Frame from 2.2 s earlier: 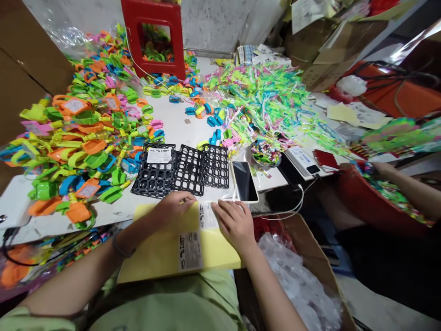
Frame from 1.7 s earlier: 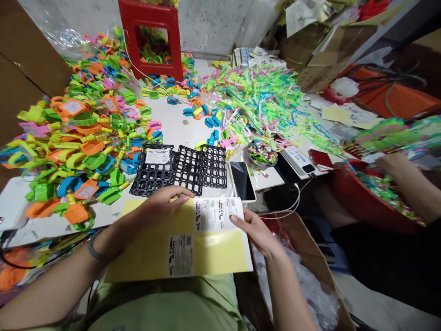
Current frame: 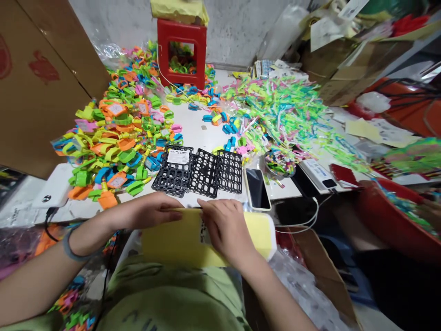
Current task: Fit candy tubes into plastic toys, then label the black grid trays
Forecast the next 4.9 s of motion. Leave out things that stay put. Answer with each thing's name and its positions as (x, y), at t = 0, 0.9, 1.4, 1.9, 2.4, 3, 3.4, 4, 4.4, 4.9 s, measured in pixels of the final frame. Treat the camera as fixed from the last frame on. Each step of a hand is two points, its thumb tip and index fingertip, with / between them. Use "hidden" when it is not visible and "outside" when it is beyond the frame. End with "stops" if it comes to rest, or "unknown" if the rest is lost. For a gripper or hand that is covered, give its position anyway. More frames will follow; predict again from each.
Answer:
yellow label backing sheet: (203, 239) (194, 233) (200, 224) (205, 216) stops
white printed label: (207, 230) hidden hidden (268, 172) (234, 158) (229, 159) (229, 159) (230, 158) (230, 157) (239, 159)
black grid tray: (229, 172) (229, 172) (229, 172) (229, 172) (229, 172) (229, 172) (229, 172) (229, 172) (229, 172) (239, 174)
right hand: (208, 213)/(196, 206) (206, 224)/(200, 222) unknown

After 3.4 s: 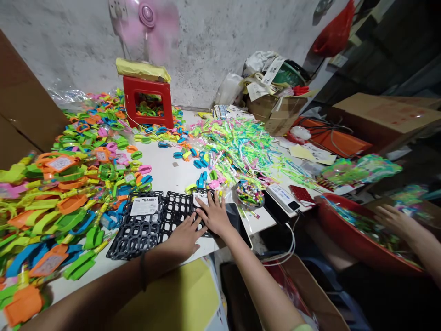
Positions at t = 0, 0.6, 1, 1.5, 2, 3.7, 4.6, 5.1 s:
yellow label backing sheet: (172, 298) (172, 298) (172, 298) (172, 298) (172, 298) outside outside outside
black grid tray: (205, 216) (205, 216) (205, 216) (212, 219) (130, 221) (139, 227) stops
black grid tray: (176, 214) (176, 214) (176, 214) (176, 214) (176, 223) (186, 227) stops
left hand: (197, 247)/(207, 227) (198, 247)/(205, 228) (198, 246)/(206, 228) (200, 241)/(212, 234) (127, 246)/(121, 227) (203, 302)/(204, 290) (209, 292)/(208, 298) (215, 291)/(213, 300)
right hand: (196, 210)/(197, 197) (192, 218)/(190, 203) (193, 207)/(191, 195) (228, 222)/(225, 211) (172, 258)/(172, 231) (218, 288)/(211, 274) (232, 296)/(222, 280) (231, 303)/(226, 297)

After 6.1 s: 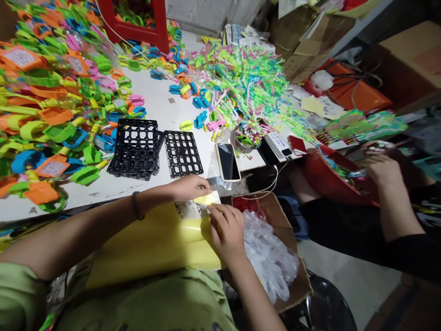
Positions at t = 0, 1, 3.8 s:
left hand: (212, 191)/(210, 195) (195, 199)/(196, 201) (186, 204)/(189, 206)
right hand: (214, 218)/(207, 206) (214, 203)/(216, 189) (198, 211)/(182, 201)

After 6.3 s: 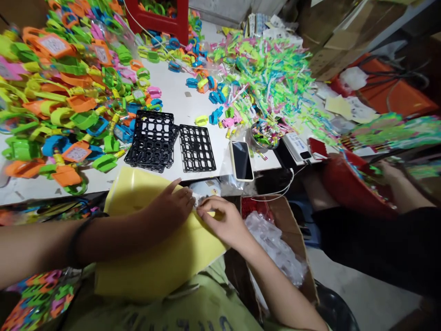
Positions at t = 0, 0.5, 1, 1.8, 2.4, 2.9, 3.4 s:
yellow label backing sheet: (157, 241) (162, 242) (168, 241) (176, 228) (183, 210) stops
white printed label: (196, 201) (198, 201) (210, 191) (224, 189) (214, 165) (198, 151) (198, 134)
left hand: (186, 204)/(193, 202) (192, 209)/(194, 210) (191, 227)/(191, 231) (198, 221)/(204, 220) (202, 175)/(202, 164) (194, 146)/(190, 135) (191, 131)/(193, 127)
right hand: (201, 210)/(200, 216) (200, 212)/(202, 218) (215, 194)/(214, 198) (233, 171)/(234, 175) (196, 184)/(197, 176) (213, 141)/(212, 149) (205, 131)/(207, 132)

